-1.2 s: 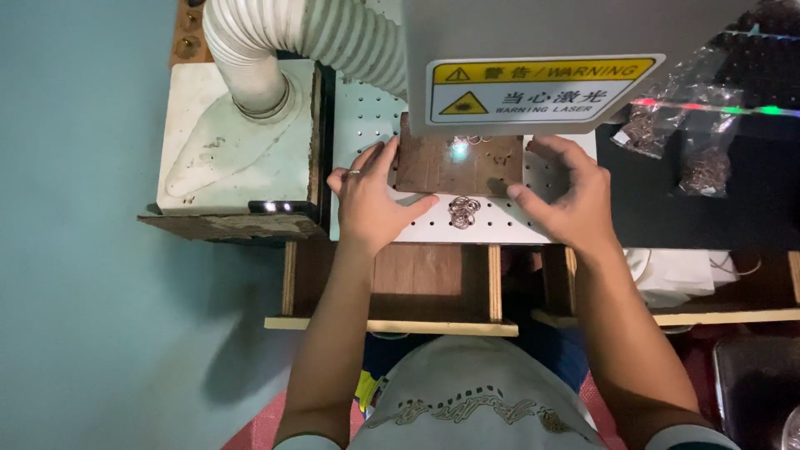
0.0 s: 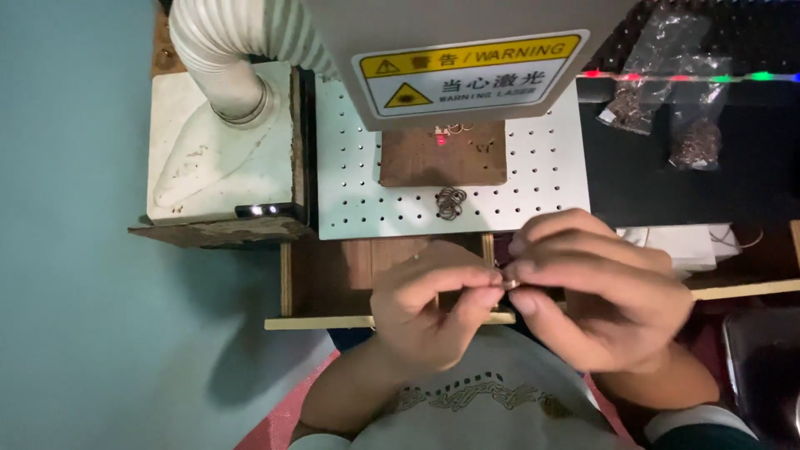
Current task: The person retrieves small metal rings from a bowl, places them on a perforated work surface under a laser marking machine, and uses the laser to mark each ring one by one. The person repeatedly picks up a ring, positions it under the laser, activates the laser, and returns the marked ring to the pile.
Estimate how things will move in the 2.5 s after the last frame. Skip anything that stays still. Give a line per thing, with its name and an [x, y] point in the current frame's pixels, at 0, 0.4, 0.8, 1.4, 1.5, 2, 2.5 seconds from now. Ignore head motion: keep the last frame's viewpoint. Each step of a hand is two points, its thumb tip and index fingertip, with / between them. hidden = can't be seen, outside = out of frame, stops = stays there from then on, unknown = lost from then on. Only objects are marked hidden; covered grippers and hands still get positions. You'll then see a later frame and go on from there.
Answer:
small metal ring: [508, 285] [523, 325] [522, 335] [474, 125] [466, 121] hidden hidden
left hand: [496, 283]/[496, 278] [505, 318]/[509, 310] [502, 323]/[508, 313] [420, 223]/[410, 214] [426, 221]/[415, 214] [466, 209]/[459, 191] [450, 204]/[450, 197]
right hand: [508, 285]/[519, 267] [535, 324]/[588, 307] [533, 332]/[598, 319] [487, 128]/[485, 125] [481, 125]/[479, 122] [490, 131]/[490, 128] [493, 133]/[486, 127]

